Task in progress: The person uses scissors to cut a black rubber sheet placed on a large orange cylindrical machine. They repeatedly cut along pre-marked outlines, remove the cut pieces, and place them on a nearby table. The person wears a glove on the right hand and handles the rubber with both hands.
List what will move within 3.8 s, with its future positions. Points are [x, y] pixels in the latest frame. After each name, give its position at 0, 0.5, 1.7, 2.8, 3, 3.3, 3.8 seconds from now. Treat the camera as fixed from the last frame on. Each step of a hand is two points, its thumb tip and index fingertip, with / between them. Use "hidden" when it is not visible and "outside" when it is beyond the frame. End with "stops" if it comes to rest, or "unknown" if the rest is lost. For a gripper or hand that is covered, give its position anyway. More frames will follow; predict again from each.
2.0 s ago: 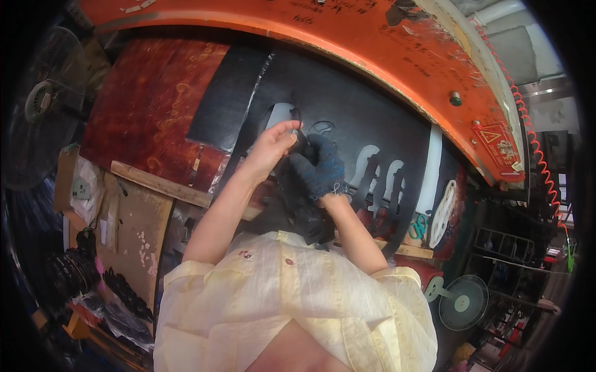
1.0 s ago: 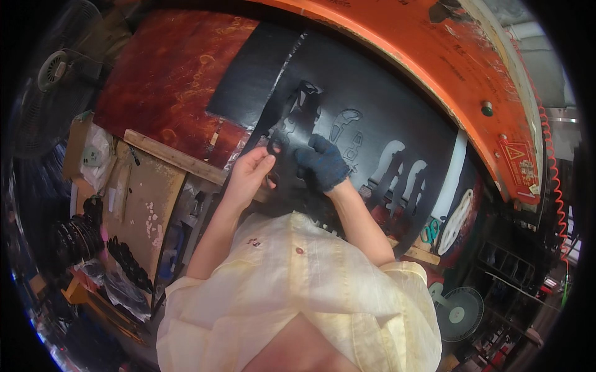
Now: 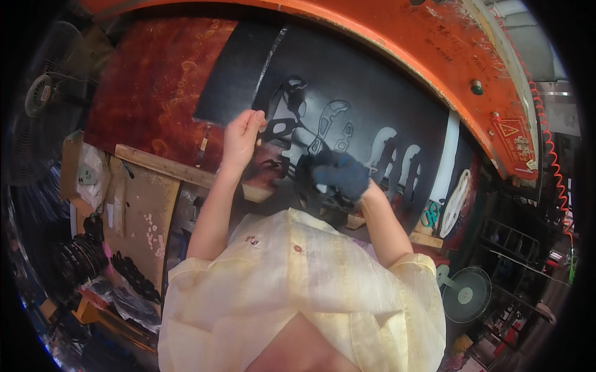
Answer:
teal-handled scissors: [430, 215] [430, 215] [430, 215] [435, 219] [419, 179] [354, 177] [331, 178]
black perforated rubber piece: [282, 127] [283, 129] [321, 134] [320, 134] [322, 136] [311, 140] [291, 141]
left hand: [259, 117]/[263, 129] [280, 121]/[277, 131] [322, 139]/[323, 135] [323, 140]/[328, 136] [325, 138]/[328, 135] [311, 145]/[315, 139] [291, 146]/[298, 138]
right hand: [316, 173]/[309, 171] [298, 188]/[299, 180] [429, 210]/[427, 208] [431, 215]/[428, 218] [407, 191]/[416, 178] [354, 196]/[346, 173] [347, 181]/[330, 179]

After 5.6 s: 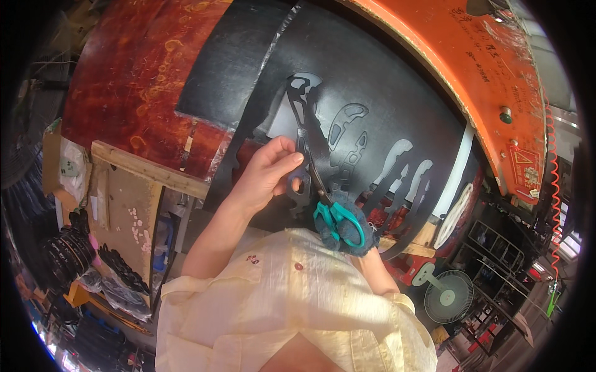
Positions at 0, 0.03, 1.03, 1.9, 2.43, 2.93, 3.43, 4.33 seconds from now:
teal-handled scissors: [328, 206] [328, 206] [325, 197] [331, 185] [331, 184] [331, 182] [325, 182] [323, 185]
left hand: [300, 154]/[297, 155] [299, 154]/[297, 155] [295, 152]/[298, 160] [296, 150]/[300, 156] [293, 135]/[298, 145] stops
right hand: [341, 217]/[322, 202] [339, 221]/[321, 204] [331, 209]/[320, 190] [336, 190]/[323, 173] [342, 195]/[318, 179] [337, 191]/[320, 174] [324, 194]/[317, 173] [320, 201]/[314, 172]

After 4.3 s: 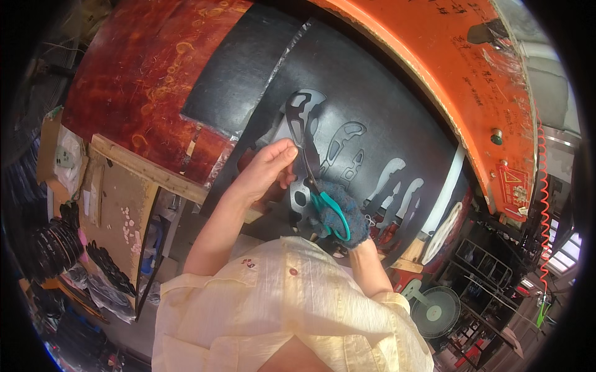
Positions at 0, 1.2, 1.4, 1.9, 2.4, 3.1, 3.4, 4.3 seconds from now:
teal-handled scissors: [320, 198] [366, 177] [370, 165] stops
black perforated rubber piece: [298, 156] [290, 155] [294, 155] [299, 155] [284, 139] [290, 132] [285, 127] [299, 127]
left hand: [295, 148]/[292, 163] [290, 149]/[294, 150] [295, 165]/[297, 151] [294, 169]/[295, 158] [290, 133]/[290, 135] [302, 98]/[300, 113] [293, 94]/[297, 110] [305, 138]/[310, 125]
right hand: [317, 213]/[311, 185] [367, 191]/[375, 168] [371, 180]/[378, 162] [301, 163]/[308, 146] [339, 172]/[336, 166] [314, 120]/[319, 129] [316, 120]/[319, 126] [369, 176]/[391, 161]

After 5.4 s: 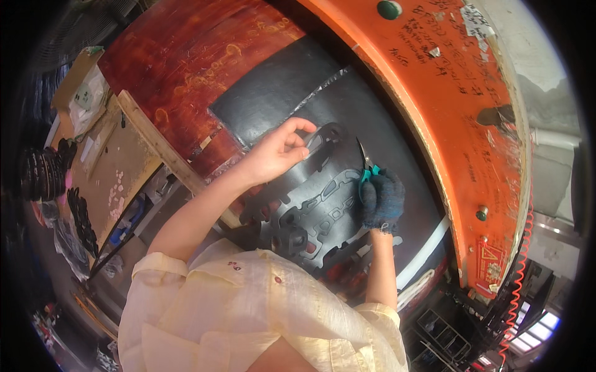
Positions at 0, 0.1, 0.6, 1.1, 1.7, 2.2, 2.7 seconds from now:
teal-handled scissors: [368, 171] [367, 173] [372, 181] [351, 176] [346, 157] [346, 157] [353, 157]
black perforated rubber piece: [305, 151] [305, 155] [294, 155] [290, 156] [293, 159] [290, 159] [295, 161]
left hand: [306, 149]/[313, 134] [307, 162]/[312, 143] [293, 167]/[300, 136] [296, 169]/[304, 142] [295, 174]/[306, 142] [296, 167]/[301, 149] [313, 151]/[305, 168]
right hand: [363, 187]/[374, 177] [368, 183]/[379, 169] [373, 197]/[383, 177] [361, 186]/[356, 160] [370, 164]/[359, 143] [362, 163]/[348, 145] [360, 164]/[347, 147]

